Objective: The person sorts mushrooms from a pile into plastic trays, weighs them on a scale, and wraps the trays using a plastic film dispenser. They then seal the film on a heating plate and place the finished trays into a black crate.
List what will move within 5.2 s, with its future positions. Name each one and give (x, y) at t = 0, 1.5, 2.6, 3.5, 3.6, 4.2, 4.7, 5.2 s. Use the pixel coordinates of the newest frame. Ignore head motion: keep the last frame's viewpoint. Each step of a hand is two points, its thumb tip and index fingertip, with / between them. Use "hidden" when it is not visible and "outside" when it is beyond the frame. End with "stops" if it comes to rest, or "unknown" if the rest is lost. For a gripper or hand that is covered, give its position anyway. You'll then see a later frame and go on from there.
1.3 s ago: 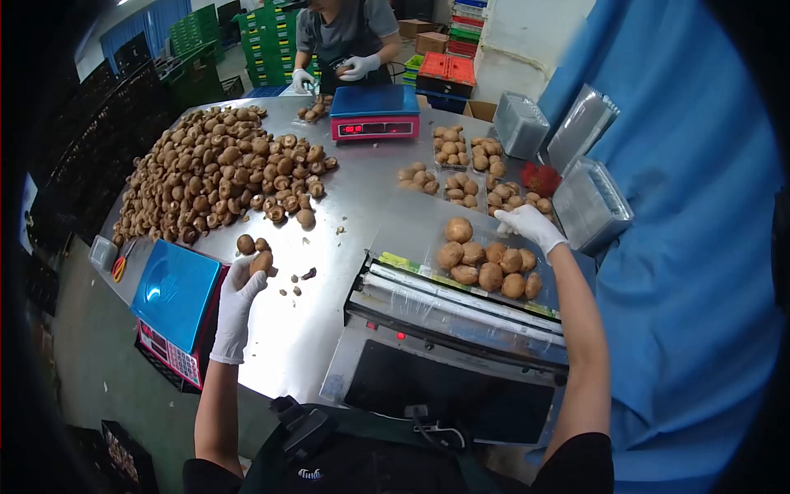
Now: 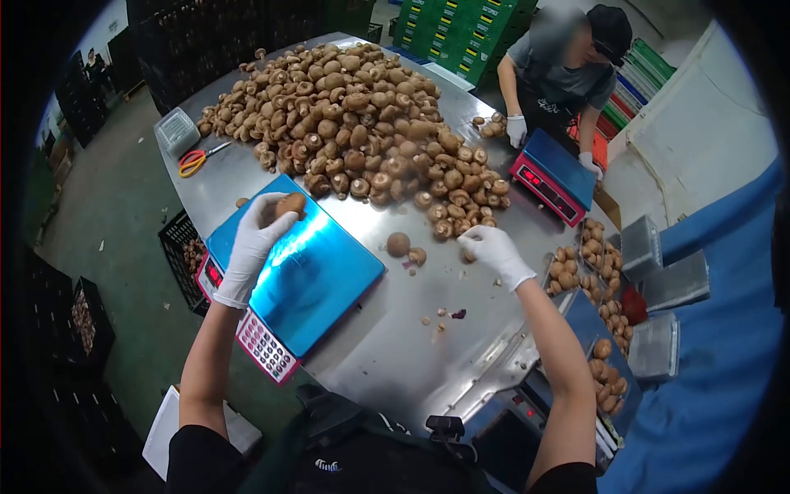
brown mushroom: (290, 205) (368, 223) stops
brown mushroom: hidden hidden hidden hidden (453, 171) (443, 168) (412, 215) (415, 190)
left hand: (295, 215)/(290, 198) (437, 220)/(433, 220) (444, 199)/(456, 182) (421, 219)/(424, 218) (426, 199)/(436, 186) (445, 186)/(446, 181) (405, 232)/(409, 214) (416, 208)/(422, 192)
right hand: (459, 240)/(464, 243) (462, 252)/(473, 233) (482, 185)/(486, 176) (469, 182)/(466, 175) (457, 168)/(461, 156) (452, 192)/(462, 174) (476, 194)/(483, 184) (472, 163)/(467, 165)

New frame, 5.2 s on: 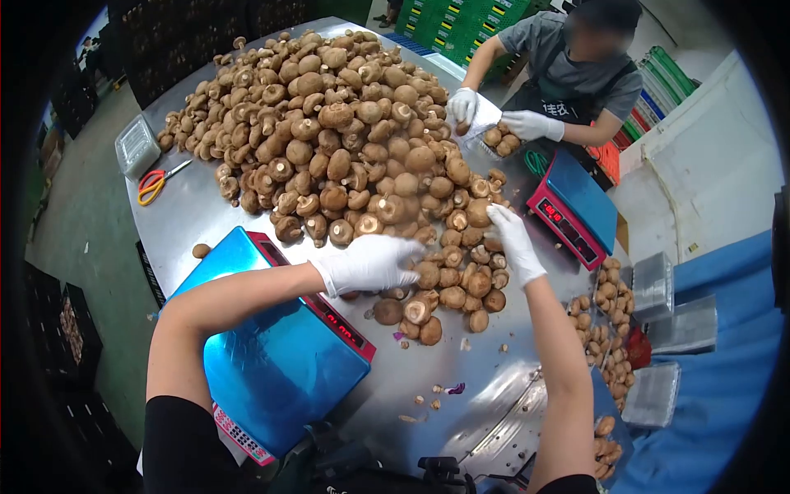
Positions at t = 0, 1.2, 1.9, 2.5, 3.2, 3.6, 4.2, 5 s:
clear plastic tray of mushrooms: (605, 450) (605, 450) (605, 450) (605, 450) (605, 450) (598, 447) (473, 405) (294, 332)
brown mushroom: (413, 263) (619, 452) (614, 438) (611, 438) (610, 438) (610, 438) hidden hidden
brown mushroom: (479, 212) (627, 431) (616, 430) (617, 434) (615, 436) (615, 436) hidden hidden
left hand: (414, 280)/(422, 253) (594, 457)/(621, 430) (605, 434)/(616, 416) (608, 423)/(606, 414) (609, 417)/(602, 402) (582, 419)/(578, 415) (389, 413)/(385, 406) (117, 303)/(123, 297)
right hand: (489, 208)/(482, 206) (617, 435)/(635, 417) (611, 435)/(620, 414) (613, 436)/(618, 420) (637, 443)/(638, 436) (615, 459)/(610, 461) (548, 414)/(545, 412) (422, 368)/(424, 363)

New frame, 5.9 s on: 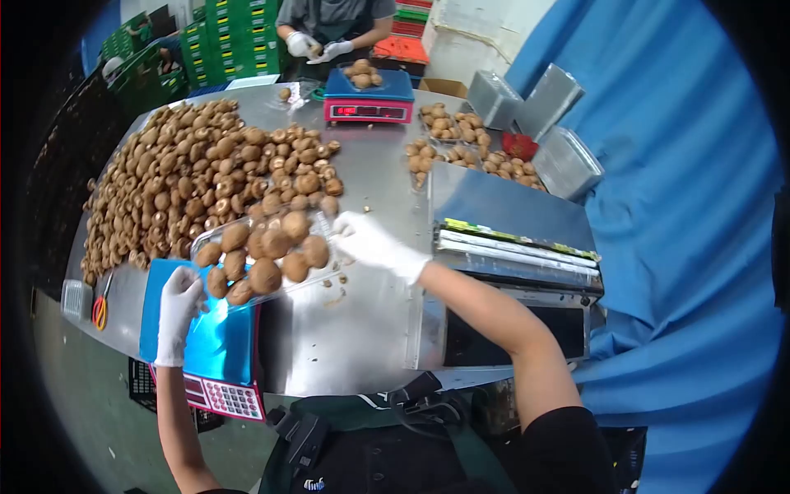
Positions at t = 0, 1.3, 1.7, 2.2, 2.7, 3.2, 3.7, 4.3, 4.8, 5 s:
clear plastic tray of mushrooms: (262, 257) (522, 217) (522, 217) (522, 217) (522, 217) (527, 215) (528, 216) (531, 216) (522, 313) (518, 314)
clear plastic wrapping film: hidden (530, 266) (543, 265) (590, 185) (528, 206) (529, 211) (530, 214) (536, 216) (532, 307) (527, 307)
left hand: (201, 280)/(199, 284) (464, 254)/(449, 255) (483, 245)/(476, 255) (514, 120)/(518, 137) (498, 177)/(488, 183) (488, 183)/(484, 195) (481, 195)/(479, 206) (494, 190)/(482, 200) (482, 299)/(475, 304) (469, 295)/(463, 304)
right hand: (332, 240)/(334, 237) (593, 273)/(598, 278) (592, 263)/(591, 273) (652, 199)/(647, 207) (563, 198)/(554, 201) (562, 197)/(554, 212) (571, 221)/(561, 222) (578, 217)/(572, 225) (574, 304)/(570, 316) (578, 304)/(573, 315)

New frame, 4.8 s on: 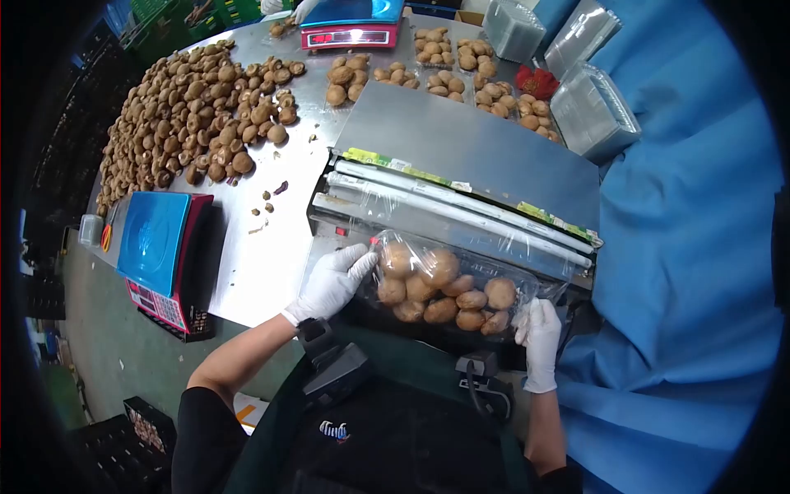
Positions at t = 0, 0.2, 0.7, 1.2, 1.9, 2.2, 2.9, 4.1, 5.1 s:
clear plastic tray of mushrooms: (444, 290) (441, 289) (444, 288) (442, 333) (414, 294) (395, 293) outside (506, 493) hidden
clear plastic wrapping film: (447, 287) (442, 285) (443, 284) (444, 331) (408, 295) (396, 297) outside outside hidden
left hand: (372, 257)/(371, 261) (360, 248)/(356, 257) (363, 239)/(355, 246) (384, 321)/(398, 319) (363, 218)/(389, 204) (342, 223)/(362, 209) (488, 478)/(506, 465) (414, 453)/(416, 449) (404, 443)/(405, 438)
right hand: (535, 301)/(525, 315) (544, 302)/(535, 314) (535, 293)/(534, 296) (477, 358)/(478, 333) (522, 284)/(485, 280) (488, 270)/(506, 251) outside outside outside

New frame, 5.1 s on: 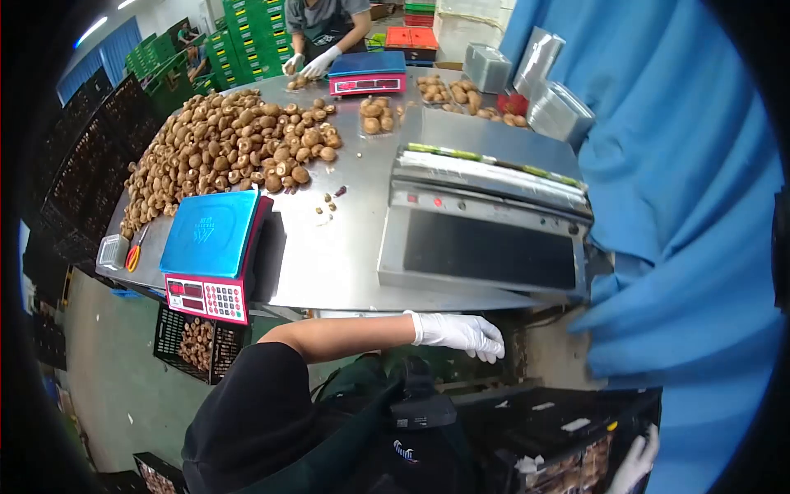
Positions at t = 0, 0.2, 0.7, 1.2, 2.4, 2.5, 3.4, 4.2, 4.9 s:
clear plastic tray of mushrooms: (377, 116) (377, 116) (372, 113) (368, 139) (365, 174) (364, 173) (461, 128) (502, 145) (502, 145)
brown mushroom: hidden hidden hidden hidden hidden hidden (498, 144) (498, 144) (520, 139)
left hand: (502, 346)/(498, 353) (448, 228)/(454, 247) (383, 139)/(384, 136) (368, 176)/(368, 176) (350, 209)/(354, 217) (347, 208)/(352, 213) (410, 124)/(411, 132) (489, 121)/(488, 101) (500, 138)/(500, 121)
right hand: (642, 441)/(653, 428) (708, 373)/(713, 363) (526, 118)/(519, 107) (424, 93)/(421, 87) (379, 145)/(381, 143) (380, 142)/(382, 140) (504, 124)/(506, 128) (532, 132)/(536, 121) (518, 129)/(522, 115)

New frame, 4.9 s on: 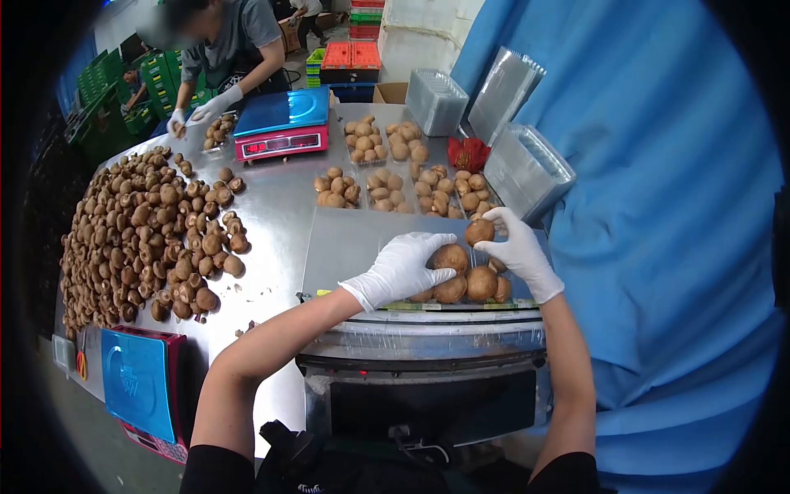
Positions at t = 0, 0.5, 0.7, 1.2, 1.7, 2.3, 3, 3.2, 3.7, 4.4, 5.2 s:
brown mushroom: (479, 231) (488, 242) (472, 242) (158, 352) (132, 437) hidden hidden hidden hidden hidden hidden
brown mushroom: hidden hidden hidden hidden (181, 258) (202, 248) (137, 272) (143, 297) (482, 258) (473, 249) (474, 259)
left hand: (450, 274)/(451, 238) (452, 266)/(452, 236) (436, 254)/(441, 239) (124, 362)/(135, 350) (113, 431)/(126, 436) (104, 398)/(111, 398) (100, 317)/(99, 299) (156, 300)/(175, 286) (424, 277)/(418, 230) (454, 268)/(449, 233) (407, 256)/(401, 215)
right hand: (478, 246)/(485, 219) (488, 266)/(495, 220) (464, 278)/(460, 232) (260, 308)/(241, 274) (201, 262)/(194, 248) (220, 245)/(212, 234) (150, 253)/(154, 253) (158, 302)/(160, 275) (482, 265)/(490, 231) (468, 261)/(472, 233) (540, 261)/(535, 248)

